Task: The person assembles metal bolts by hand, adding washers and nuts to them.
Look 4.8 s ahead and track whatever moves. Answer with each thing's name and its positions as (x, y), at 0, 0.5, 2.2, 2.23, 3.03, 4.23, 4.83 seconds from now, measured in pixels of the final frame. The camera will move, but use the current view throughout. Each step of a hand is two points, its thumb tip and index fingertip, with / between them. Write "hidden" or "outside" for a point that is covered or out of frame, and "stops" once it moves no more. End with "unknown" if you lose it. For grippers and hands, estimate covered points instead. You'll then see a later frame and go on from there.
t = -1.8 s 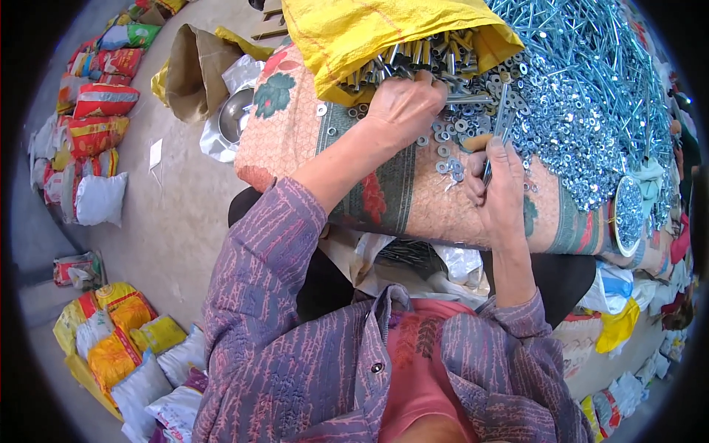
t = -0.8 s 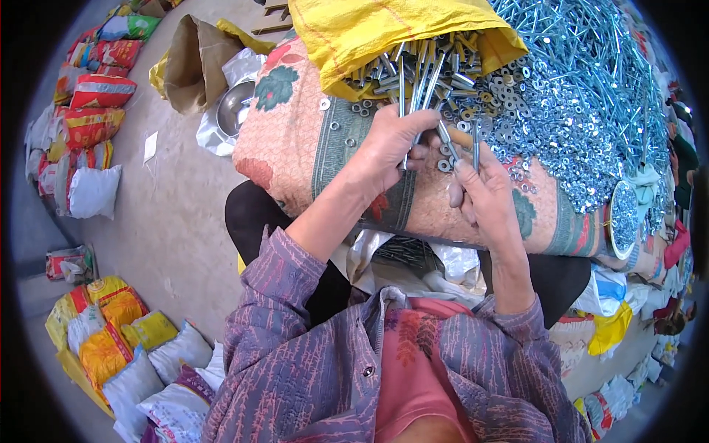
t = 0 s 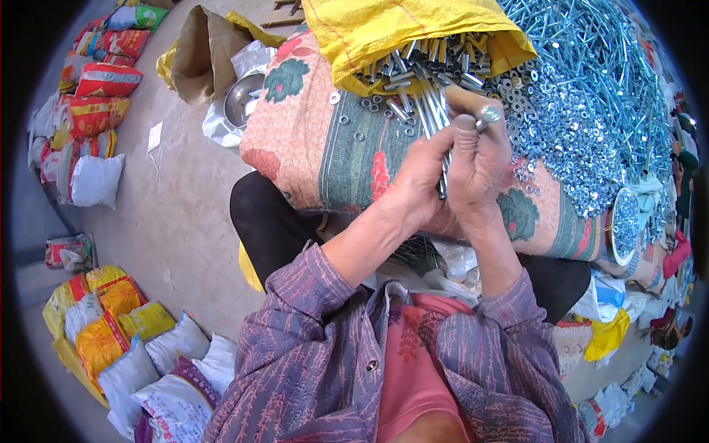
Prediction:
bunch of long silver bolts: (436, 131) (374, 132) (399, 131) (400, 132) (387, 134) (431, 149) (433, 148)
long silver bolt with sleeve: (483, 120) hidden (488, 172) (488, 174) (405, 124) hidden hidden
left hand: (458, 125)/(474, 130) (396, 129)/(402, 131) (421, 128)/(425, 133) (422, 129)/(425, 134) (405, 127)/(414, 132) (444, 186)/(455, 169) (453, 189)/(451, 169)
right hand: (466, 117)/(458, 97) (411, 108)/(417, 93) (508, 175)/(500, 152) (506, 176)/(500, 152) (405, 174)/(429, 122) (504, 173)/(499, 155) (506, 159)/(502, 150)

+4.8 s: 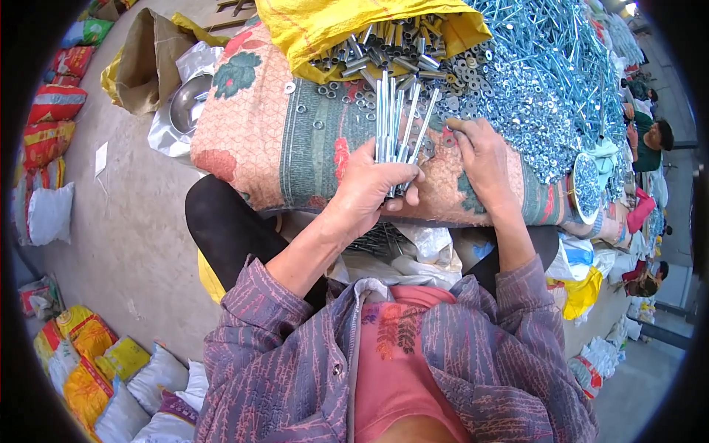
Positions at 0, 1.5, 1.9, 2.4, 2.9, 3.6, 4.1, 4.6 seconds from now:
bunch of long silver bolts: (393, 131) (415, 152) (418, 153) (421, 154) (417, 149) (419, 152) (411, 137) (417, 146)
long silver bolt with sleeve: (421, 135) (451, 170) (456, 177) (463, 184) (460, 175) (465, 179) (475, 177) (474, 185)
long silver bolt with sleeve: hidden (440, 158) (443, 163) (449, 166) (444, 156) (446, 161) (438, 143) (442, 152)
left hand: (419, 169)/(413, 151) (431, 196)/(427, 189) (431, 201)/(426, 193) (434, 207)/(431, 198) (432, 199)/(428, 190) (436, 201)/(433, 194) (432, 187)/(424, 177) (435, 198)/(426, 185)
right hand: (464, 137)/(459, 129) (482, 144)/(476, 140) (496, 148)/(488, 143) (507, 176)/(516, 157) (519, 148)/(521, 143) (455, 190)/(451, 178) (465, 181)/(461, 168) (484, 176)/(469, 161)

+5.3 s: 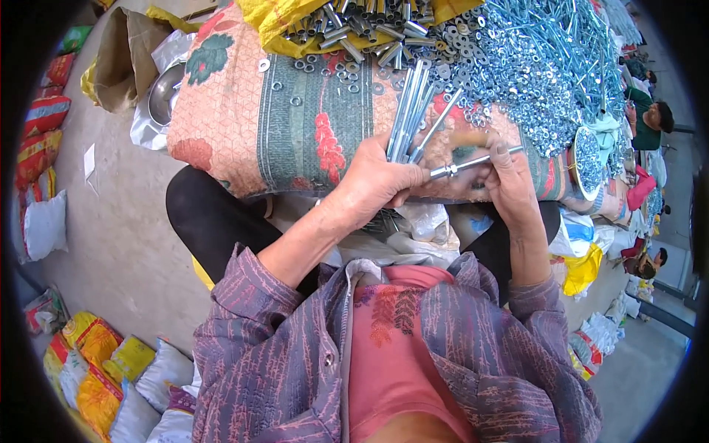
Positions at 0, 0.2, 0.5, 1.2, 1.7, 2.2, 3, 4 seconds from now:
bunch of long silver bolts: (408, 120) (413, 125) (408, 121) (397, 114) (398, 114) (421, 136) (420, 136) (415, 136)
long silver bolt with sleeve: (435, 126) (441, 129) (434, 123) (435, 120) (437, 119) (452, 154) stops
left hand: (431, 174)/(420, 163) (430, 176)/(423, 166) (426, 170)/(417, 159) (416, 157)/(418, 153) (417, 153)/(415, 157) (431, 178)/(425, 179) stops
right hand: (487, 147)/(462, 140) (457, 163)/(447, 156) (461, 165)/(458, 176) (474, 123)/(472, 116) (469, 131)/(470, 124) (488, 125)/(484, 121) (491, 154)/(497, 135) (497, 124)/(505, 103)

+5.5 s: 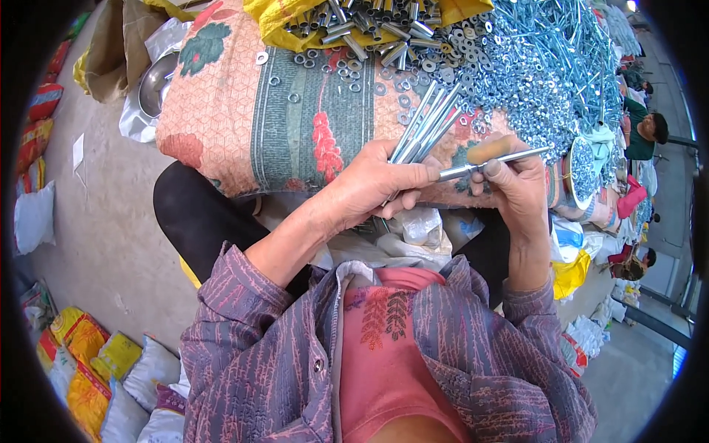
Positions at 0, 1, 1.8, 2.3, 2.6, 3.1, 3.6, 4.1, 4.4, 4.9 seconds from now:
bunch of long silver bolts: (420, 131) (417, 126) (428, 131) (397, 105) (397, 107) (391, 108) (417, 128) (422, 137) (425, 135) (417, 130)
long silver bolt with sleeve: (493, 163) (478, 161) (477, 172) hidden hidden hidden hidden hidden hidden hidden
long silver bolt with sleeve: hidden hidden hidden hidden hidden (427, 116) (450, 150) (453, 166) (465, 162) (458, 154)
left hand: (435, 178)/(430, 180) (435, 178)/(425, 180) (432, 174)/(422, 169) (421, 146)/(420, 141) (418, 146)/(417, 136) (416, 149)/(410, 142) (425, 173)/(422, 169) (431, 185)/(426, 182) (433, 188)/(431, 182) (427, 180)/(425, 177)
right hand: (486, 162)/(476, 154) (509, 148)/(474, 137) (463, 171)/(461, 180) (473, 132)/(462, 105) (485, 143)/(476, 122) (455, 130)/(462, 126) (481, 129)/(473, 120) (489, 148)/(489, 136) (514, 144)/(520, 130) (493, 122)/(499, 111)

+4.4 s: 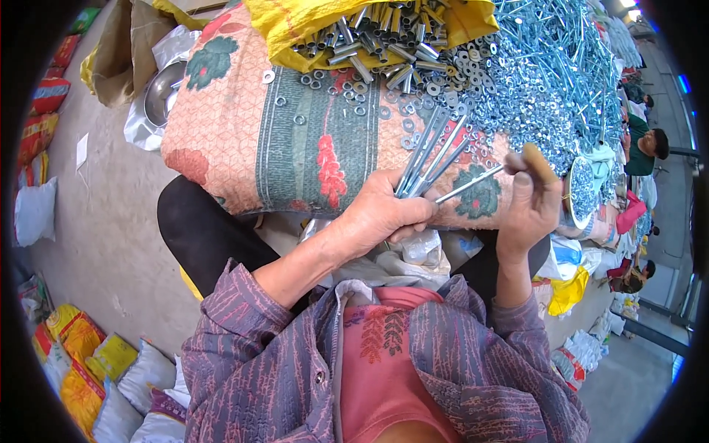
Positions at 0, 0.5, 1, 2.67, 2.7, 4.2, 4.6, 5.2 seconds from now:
bunch of long silver bolts: (427, 158) (419, 154) (425, 158) (419, 149) (421, 150) (409, 127) (411, 136) (415, 147)
long silver bolt with sleeve: (465, 186) (459, 179) (459, 188) (480, 181) (480, 183) hidden hidden hidden
long silver bolt with sleeve: hidden hidden hidden hidden hidden hidden (434, 141) (445, 165)
left hand: (433, 211)/(432, 206) (427, 204)/(425, 200) (428, 208)/(426, 204) (433, 195)/(426, 196) (432, 198)/(426, 198) (413, 171)/(413, 157) (418, 173)/(417, 163) (422, 190)/(420, 185)
right hand: (514, 168)/(521, 154) (494, 143)/(501, 132) (493, 177)/(494, 162) (509, 164)/(479, 148) (517, 164)/(486, 147) (432, 143)/(433, 131) (449, 143)/(450, 137) (472, 146)/(470, 142)

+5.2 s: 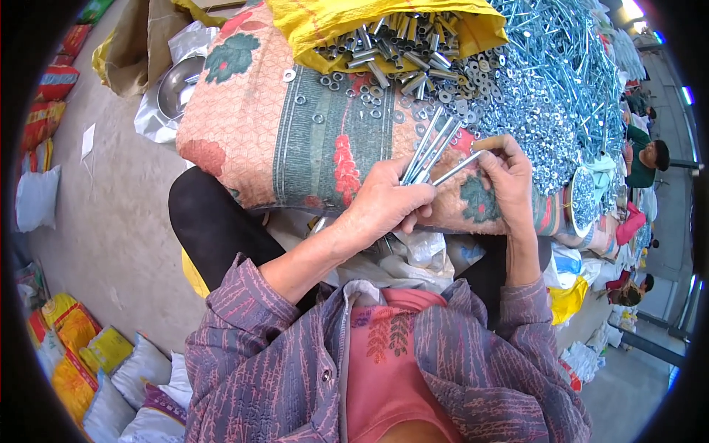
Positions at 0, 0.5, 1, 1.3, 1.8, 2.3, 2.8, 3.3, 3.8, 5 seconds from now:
bunch of long silver bolts: (429, 151) (435, 162) (429, 154) (426, 148) (432, 158) (441, 165) (435, 154) (427, 145) (426, 145) (447, 170)
long silver bolt with sleeve: (455, 169) (457, 185) (458, 175) (455, 169) (460, 182) (466, 190) (500, 185) (485, 183) stops
left hand: (434, 192)/(432, 187) (435, 203)/(430, 200) (437, 197)/(432, 192) (436, 193)/(432, 186) (438, 202)/(433, 199) (440, 206)/(442, 202) (449, 193)/(443, 195) (440, 187)/(431, 186) (441, 189)/(432, 187) (445, 199)/(438, 181)
right hand: (481, 153)/(479, 149) (491, 167)/(489, 162) (502, 149)/(509, 139) (508, 146)/(510, 141) (485, 177)/(483, 163) (471, 192)/(466, 176) (503, 189)/(501, 171) (502, 181)/(487, 158) (511, 179)/(482, 166) (478, 182)/(472, 187)

